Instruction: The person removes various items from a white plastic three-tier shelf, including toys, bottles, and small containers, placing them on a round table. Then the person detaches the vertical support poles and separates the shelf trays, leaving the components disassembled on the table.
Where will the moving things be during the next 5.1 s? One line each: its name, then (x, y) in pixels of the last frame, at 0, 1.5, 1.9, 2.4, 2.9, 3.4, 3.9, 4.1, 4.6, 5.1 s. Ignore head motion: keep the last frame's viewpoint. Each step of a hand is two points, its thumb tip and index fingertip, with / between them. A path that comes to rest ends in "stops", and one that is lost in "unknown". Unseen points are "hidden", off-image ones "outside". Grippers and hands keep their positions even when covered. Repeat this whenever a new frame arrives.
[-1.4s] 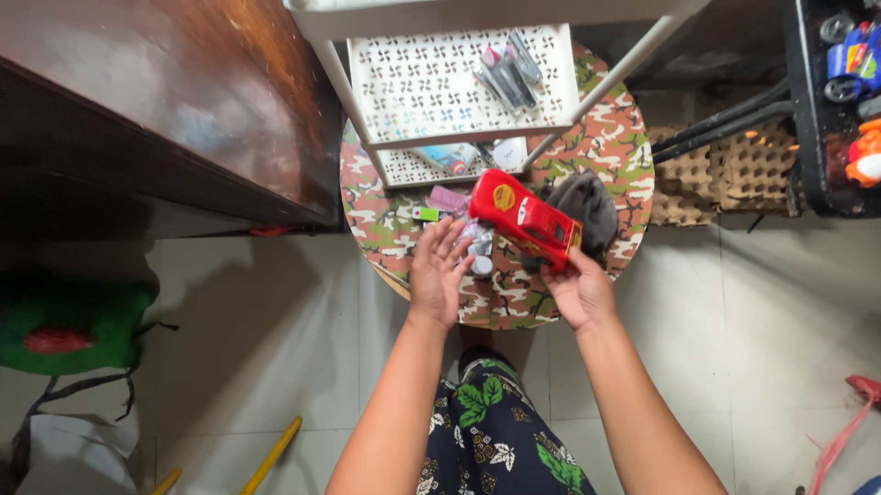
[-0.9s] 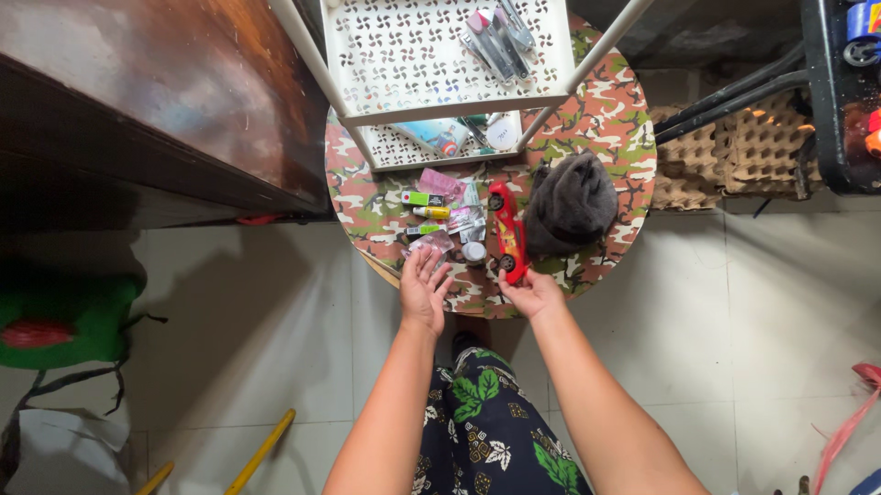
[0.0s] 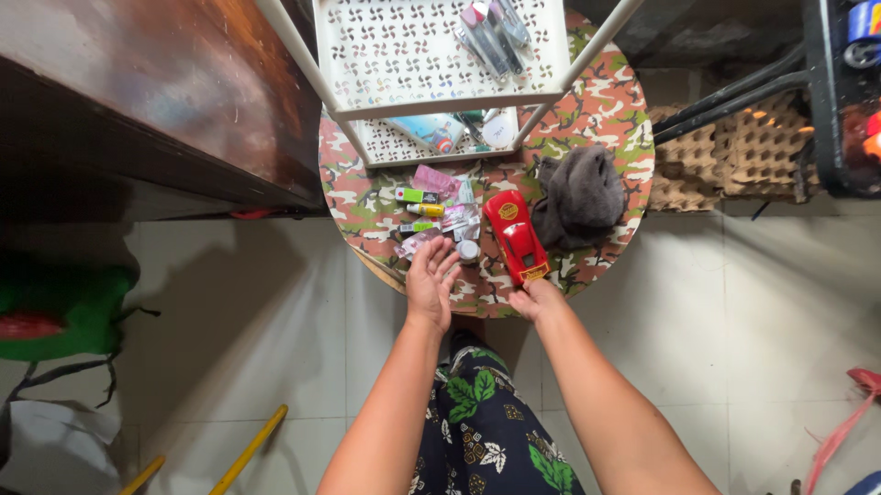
bunch of metal nail clippers: (491, 36) (488, 92) (448, 183) (440, 209) (380, 221) stops
light blue cartoon pencil case: (427, 131) (427, 131) (427, 131) (427, 131) (427, 131) (427, 131) (427, 131) (427, 131) (411, 113) (419, 113)
left hand: (424, 246)/(441, 238) (432, 152)/(452, 138) (455, 194)/(453, 187) (443, 210)/(446, 198) (373, 205)/(343, 198) (390, 216)/(375, 204) (445, 215)/(443, 200) (444, 202)/(441, 188) (436, 172)/(432, 156) (409, 166)/(409, 157)
right hand: (524, 273)/(520, 268) (485, 139)/(512, 107) (446, 214)/(469, 180) (458, 216)/(456, 194) (399, 227)/(414, 204) (414, 227)/(420, 209) (468, 201)/(469, 193) (469, 191)/(468, 186) (441, 149)/(457, 108) (445, 147)/(464, 106)

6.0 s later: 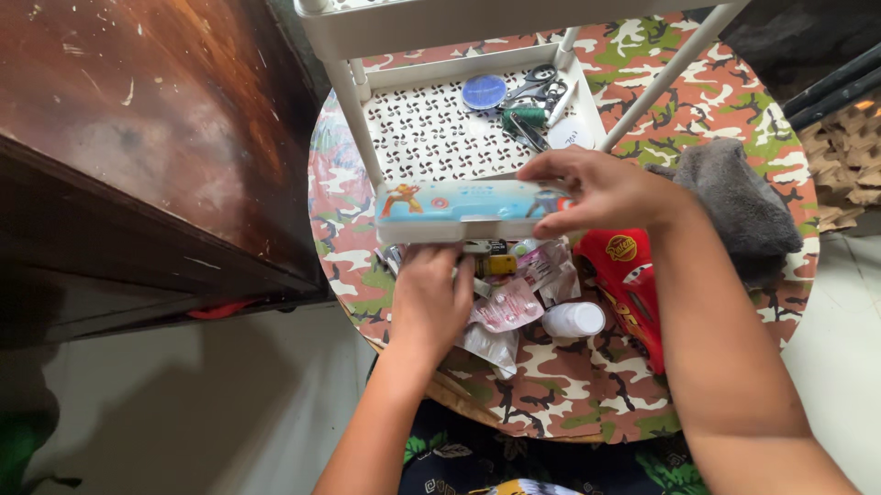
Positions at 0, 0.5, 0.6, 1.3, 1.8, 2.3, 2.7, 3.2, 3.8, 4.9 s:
light blue cartoon pencil case: (472, 210) (455, 225) (462, 226) (453, 213) (440, 219) stops
dark green thread spool: (523, 120) (523, 120) (523, 120) (539, 114) (558, 204) stops
silver nail clipper and white stick: (553, 102) (553, 102) (553, 102) (553, 102) (553, 102) (553, 102) (534, 124) (531, 126) (558, 180) (571, 293)
left hand: (469, 257)/(463, 241) (475, 181)/(456, 138) (477, 178)/(461, 138) (486, 236)/(471, 197) (507, 201)/(485, 170) (500, 195)/(469, 209) (496, 197)/(472, 209) (513, 221)/(488, 194) (546, 194)/(539, 198) (527, 208)/(523, 190)
right hand: (541, 234)/(517, 180) (524, 249)/(501, 208) (517, 185)/(515, 172) (540, 134)/(540, 107) (557, 176)/(558, 165) (554, 183)/(551, 183) (533, 155)/(535, 131) (545, 127)/(544, 124) (567, 191)/(559, 184) (565, 170)/(573, 161)

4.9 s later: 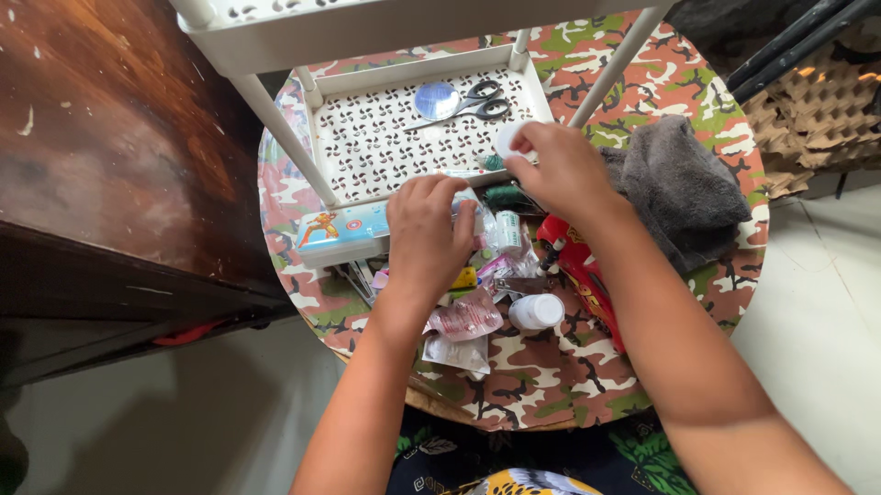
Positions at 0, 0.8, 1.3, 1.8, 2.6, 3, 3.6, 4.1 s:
small teal thread spool: (493, 162) (502, 208) (507, 231) (508, 258) (508, 258) hidden hidden hidden
small white tube: (463, 173) (467, 168) (474, 240) (499, 274) (499, 274) (499, 274) hidden hidden
round yellow container with white lid: (512, 140) (512, 140) (512, 140) (506, 148) (504, 187) (501, 233) (496, 262) (496, 262)
black-handled scissors: (469, 106) (469, 106) (469, 106) (469, 106) (469, 106) (469, 106) (469, 106) (446, 125)
left hand: (470, 203)/(464, 186) (456, 171)/(446, 169) (476, 247)/(463, 234) (474, 232)/(458, 231) (467, 211)/(453, 201) (464, 229)/(453, 212) (467, 230)/(461, 212) (457, 216)/(450, 199)
right hand: (506, 161)/(515, 151) (482, 163)/(485, 163) (511, 216)/(502, 211) (505, 158)/(514, 139) (517, 174)/(501, 175) (509, 215)/(499, 213) (491, 183)/(494, 179) (462, 135)/(443, 113)

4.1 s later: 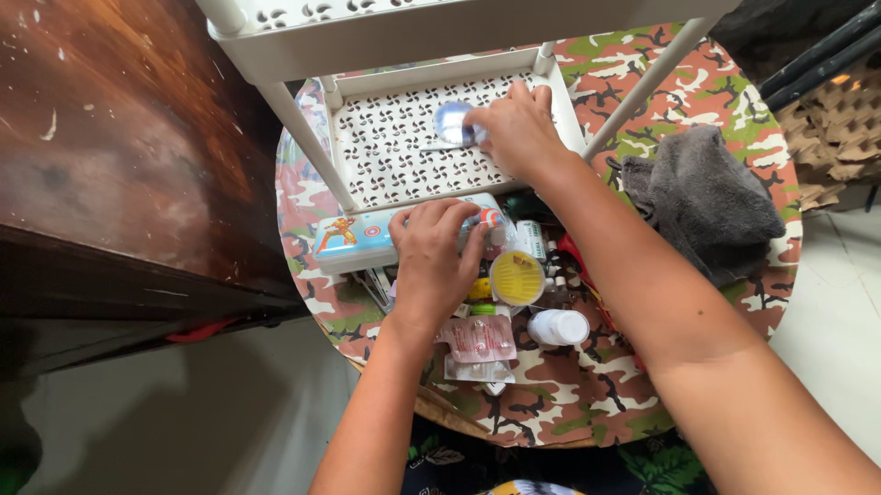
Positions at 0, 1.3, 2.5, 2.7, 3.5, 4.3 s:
black-handled scissors: (475, 139) (549, 237) (549, 237) (549, 237) hidden hidden
round blue container: (456, 122) (465, 136) (508, 243) stops
left hand: (481, 230)/(474, 212) (457, 234)/(452, 225) (560, 317)/(559, 305) (584, 307)/(587, 297) (719, 114)/(715, 103) unknown
right hand: (487, 146)/(468, 124) (465, 168)/(472, 124) (646, 248)/(647, 237) (634, 260)/(635, 250) (705, 108)/(704, 97) unknown

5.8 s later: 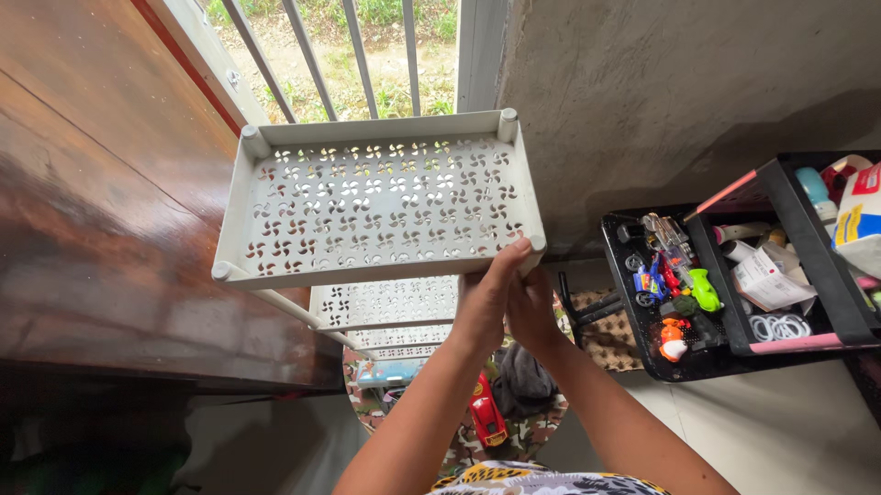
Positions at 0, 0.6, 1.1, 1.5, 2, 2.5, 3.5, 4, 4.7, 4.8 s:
white plastic tiered shelf: (383, 241) (388, 242) (384, 241) (393, 250) (377, 250) (379, 248) (380, 257) (399, 250) (409, 239) (412, 242)
left hand: (519, 248)/(519, 238) (526, 241)/(516, 226) (503, 249)/(514, 245) (288, 321)/(281, 309) (225, 287)/(265, 290) (240, 274)/(271, 290) (469, 316)/(468, 308) (436, 321)/(386, 325) (430, 327)/(391, 302) (437, 335)/(398, 301)
right hand: (508, 264)/(496, 264) (514, 276)/(509, 293) (501, 319)/(521, 312) (385, 320)/(384, 308) (296, 282)/(286, 290) (318, 247)/(292, 267) (519, 358)/(528, 361) (499, 287)/(504, 299) (484, 313)/(482, 324) (482, 317)/(481, 323)

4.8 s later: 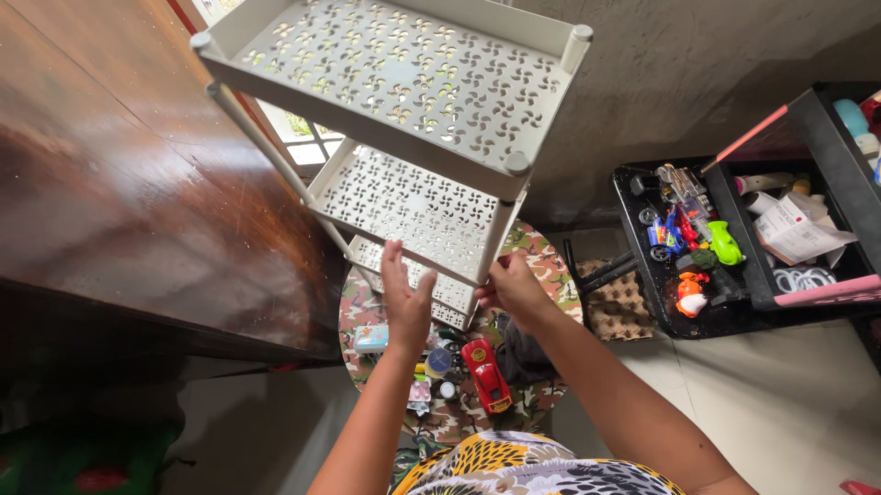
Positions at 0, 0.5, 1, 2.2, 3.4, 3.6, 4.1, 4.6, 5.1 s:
white plastic tiered shelf: (410, 176) (409, 173) (420, 174) (427, 182) (465, 187) (437, 179) (426, 162) (448, 168) (442, 173)
left hand: (438, 273)/(396, 239) (488, 271)/(478, 266) (456, 284)/(449, 279) (394, 269)/(370, 244) (397, 229)/(383, 204) (383, 236)/(359, 215) (429, 239)/(428, 243) (383, 237)/(380, 247) (340, 225)/(342, 233)
right hand: (485, 258)/(484, 265) (513, 214)/(545, 195) (516, 219)/(526, 213) (506, 248)/(493, 234) (492, 264)/(497, 245) (465, 259)/(475, 241) (423, 250)/(448, 241) (495, 206)/(492, 214) (472, 228)/(469, 233)

